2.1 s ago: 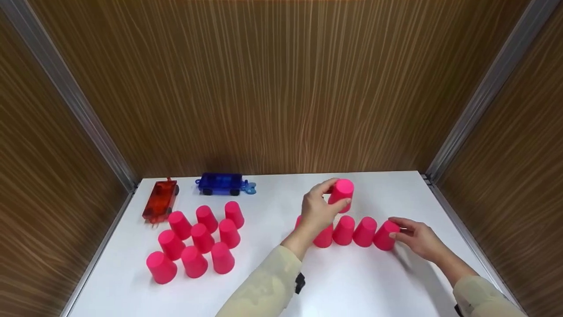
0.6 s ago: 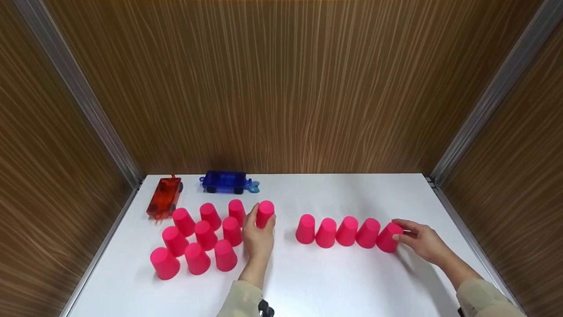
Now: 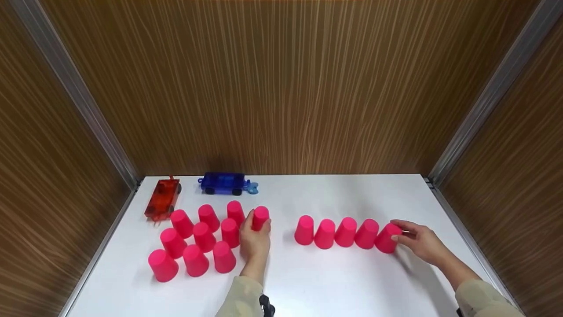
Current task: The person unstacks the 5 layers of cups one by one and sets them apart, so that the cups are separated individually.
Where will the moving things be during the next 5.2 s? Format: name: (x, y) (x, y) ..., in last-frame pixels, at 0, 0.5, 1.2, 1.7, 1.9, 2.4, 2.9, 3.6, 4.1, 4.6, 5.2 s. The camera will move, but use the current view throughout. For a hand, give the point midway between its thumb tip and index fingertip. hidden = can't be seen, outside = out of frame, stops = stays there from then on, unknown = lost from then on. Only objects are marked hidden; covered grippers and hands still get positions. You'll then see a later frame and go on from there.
pink plastic cup: (304, 230) (304, 230) (304, 230) (304, 230) (304, 230) (305, 229) (278, 229) (257, 232) stops
left hand: (265, 213) (263, 210) (263, 212) (285, 222) (300, 223) (308, 225) (283, 226) (262, 229) (261, 229) (261, 229) (274, 218)

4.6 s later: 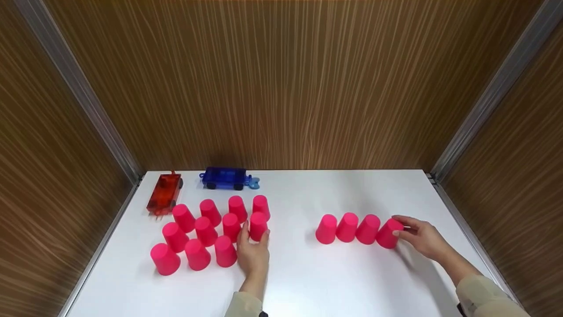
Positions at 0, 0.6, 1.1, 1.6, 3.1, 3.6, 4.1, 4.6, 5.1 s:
pink plastic cup: (326, 229) (326, 229) (326, 229) (328, 227) (260, 247) (255, 247) stops
left hand: (263, 224) (276, 213) (320, 212) (333, 218) (263, 239) (260, 240) stops

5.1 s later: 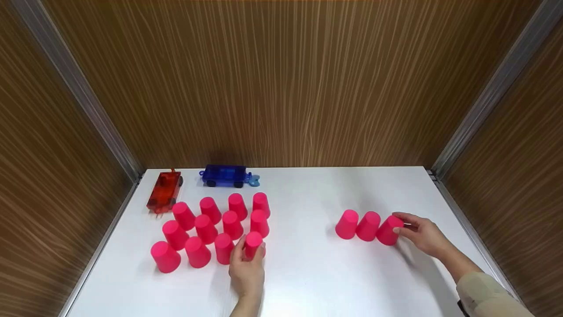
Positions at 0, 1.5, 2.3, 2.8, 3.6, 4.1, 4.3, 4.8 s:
pink plastic cup: (347, 224) (347, 224) (348, 223) (317, 212) (287, 206) stops
left hand: (258, 237) (339, 200) (354, 214) (324, 207) (293, 201) stops

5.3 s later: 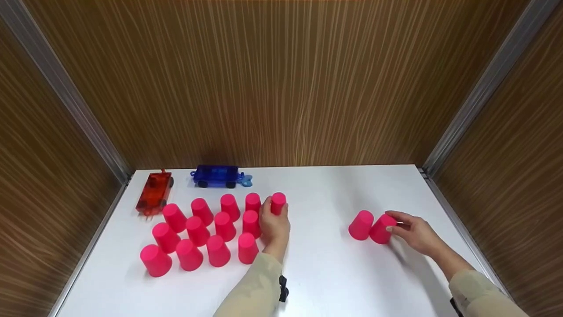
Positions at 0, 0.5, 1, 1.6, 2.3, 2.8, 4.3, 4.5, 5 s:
pink plastic cup: (361, 225) (361, 225) (361, 225) (363, 224) (333, 232) (298, 245) (284, 254) stops
pink plastic cup: (382, 229) (382, 229) (382, 229) (382, 229) (382, 229) (382, 229) (353, 225) (337, 223) (303, 223)
left hand: (283, 198) (302, 188) (356, 204) (371, 215) (342, 222) (308, 234) (290, 243) stops
right hand: (391, 219) (391, 219) (390, 218) (390, 219) (392, 218) (391, 218) (362, 213) (346, 211) (310, 212)

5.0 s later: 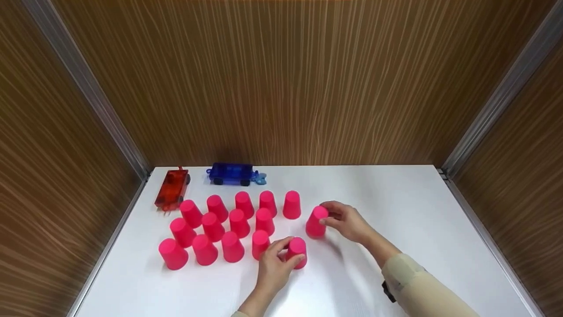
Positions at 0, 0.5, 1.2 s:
pink plastic cup: (317, 222) (305, 223) (301, 224)
right hand: (324, 211) (311, 212) (306, 212)

